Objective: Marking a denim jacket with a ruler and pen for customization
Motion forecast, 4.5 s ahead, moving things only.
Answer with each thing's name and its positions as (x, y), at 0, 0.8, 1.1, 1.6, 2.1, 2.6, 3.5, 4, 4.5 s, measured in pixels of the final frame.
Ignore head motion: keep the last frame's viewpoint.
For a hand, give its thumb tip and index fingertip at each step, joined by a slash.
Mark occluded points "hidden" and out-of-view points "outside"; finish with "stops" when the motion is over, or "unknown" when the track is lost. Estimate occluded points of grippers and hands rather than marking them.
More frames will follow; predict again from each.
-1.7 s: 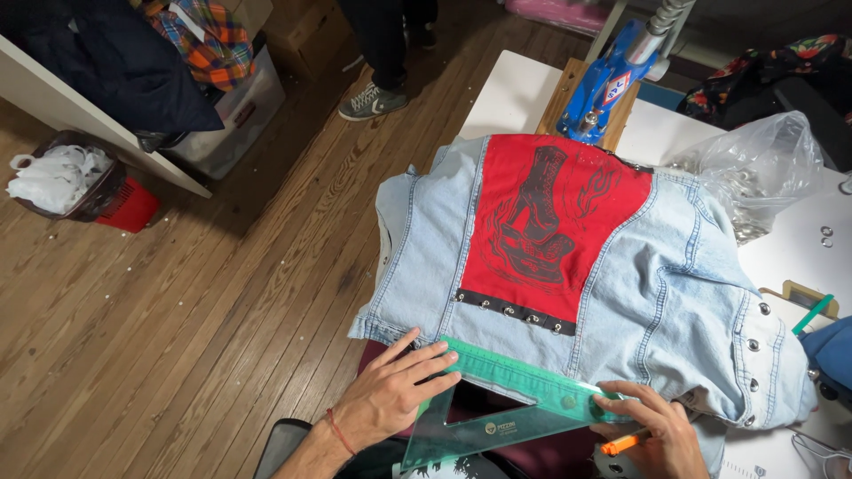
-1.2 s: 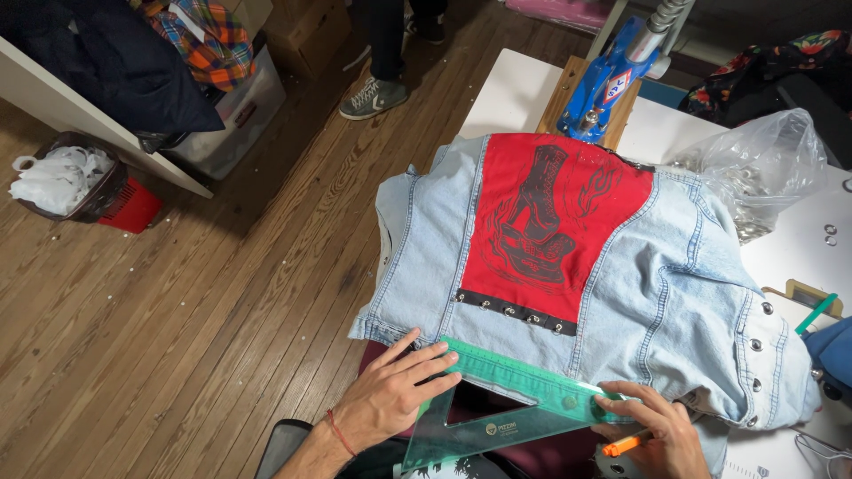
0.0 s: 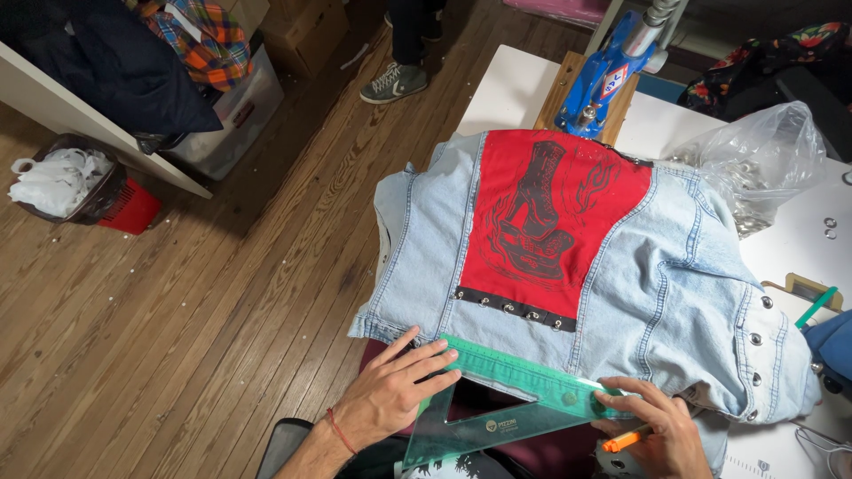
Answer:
orange pen: (624, 440) (616, 447) (606, 449) (599, 446) stops
right hand: (598, 428)/(597, 400) (589, 426)/(598, 399) (585, 414)/(599, 396) stops

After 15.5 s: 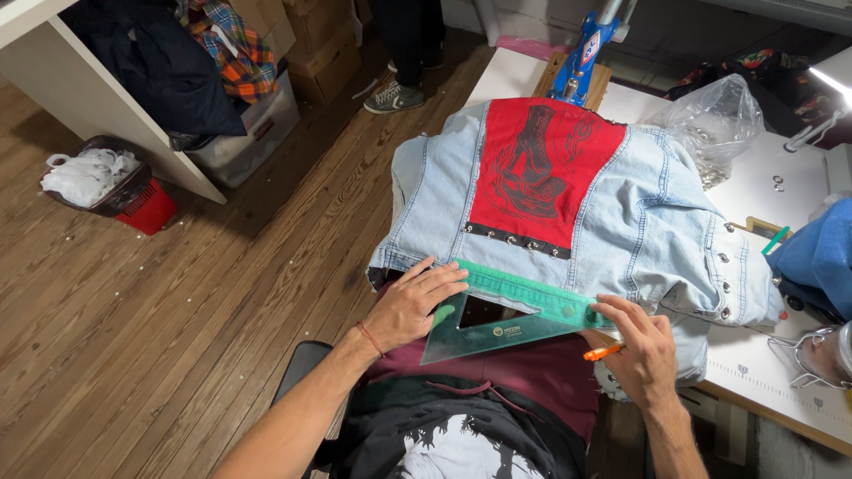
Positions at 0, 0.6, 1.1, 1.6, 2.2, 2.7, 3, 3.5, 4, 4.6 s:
left hand: (433, 304)/(467, 287) (429, 304)/(467, 286) (430, 304)/(467, 286) (433, 304)/(467, 287) (434, 305)/(467, 287) (432, 303)/(467, 286) (435, 299)/(468, 286) (429, 293)/(469, 285) (439, 296)/(469, 285) (464, 282)/(477, 276)
right hand: (584, 331)/(595, 309) (585, 330)/(595, 309) (584, 330)/(594, 308) (584, 330)/(594, 309) (583, 330)/(594, 308) (584, 330)/(594, 309) (584, 331)/(595, 309) (585, 332)/(595, 309) (586, 332)/(594, 310) (602, 318)/(596, 302)

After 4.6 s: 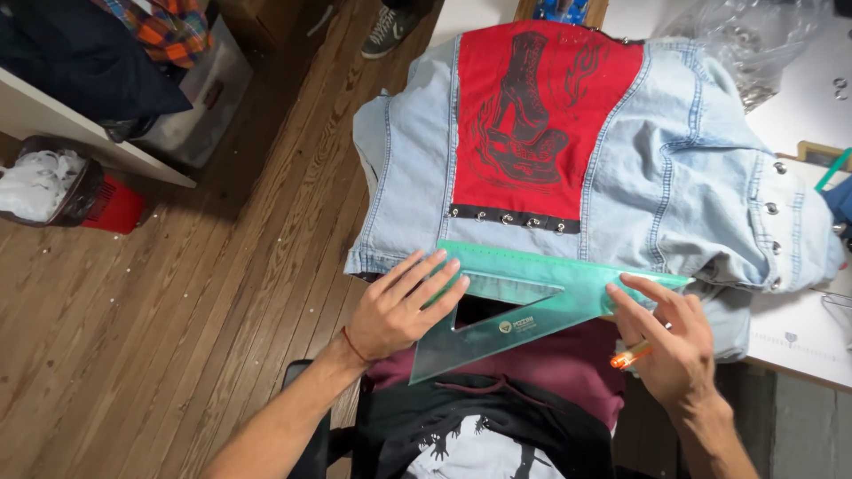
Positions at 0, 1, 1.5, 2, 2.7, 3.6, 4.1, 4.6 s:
orange pen: (632, 354) (630, 349) (645, 376) (638, 340) (641, 344) (640, 340) stops
left hand: (451, 291)/(466, 282) (444, 280)/(460, 276) (441, 282)/(460, 275) (443, 277)/(461, 275) (442, 277)/(461, 274) (431, 273)/(457, 273) (427, 279)/(458, 275) (426, 281)/(458, 275)
right hand: (619, 304)/(611, 288) (594, 321)/(619, 287) (635, 333)/(635, 311) (603, 314)/(626, 283) (604, 316)/(626, 290) (605, 315)/(625, 285) stops

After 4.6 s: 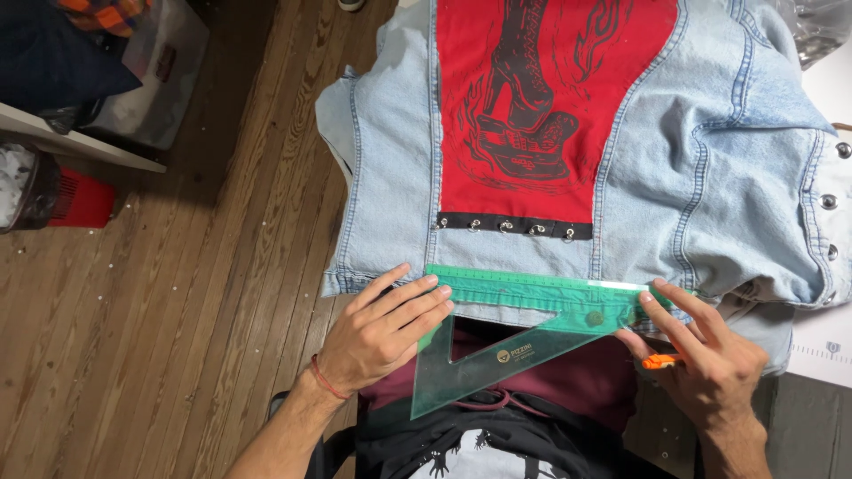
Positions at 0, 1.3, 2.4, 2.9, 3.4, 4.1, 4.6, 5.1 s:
green triangular ruler: (522, 334) (524, 327) (523, 314) (525, 315) (524, 315) (523, 319) (526, 325) (519, 321)
left hand: (415, 312)/(451, 306) (418, 302)/(463, 289) (438, 323)/(434, 248) (427, 305)/(435, 267) (412, 303)/(388, 248) (397, 283)/(409, 273) (420, 306)/(462, 294) (412, 301)/(461, 286)
right hand: (620, 328)/(646, 298) (637, 320)/(622, 317) (629, 317)/(652, 288) (628, 316)/(651, 289) (627, 313)/(654, 286) (625, 321)/(651, 297) stops

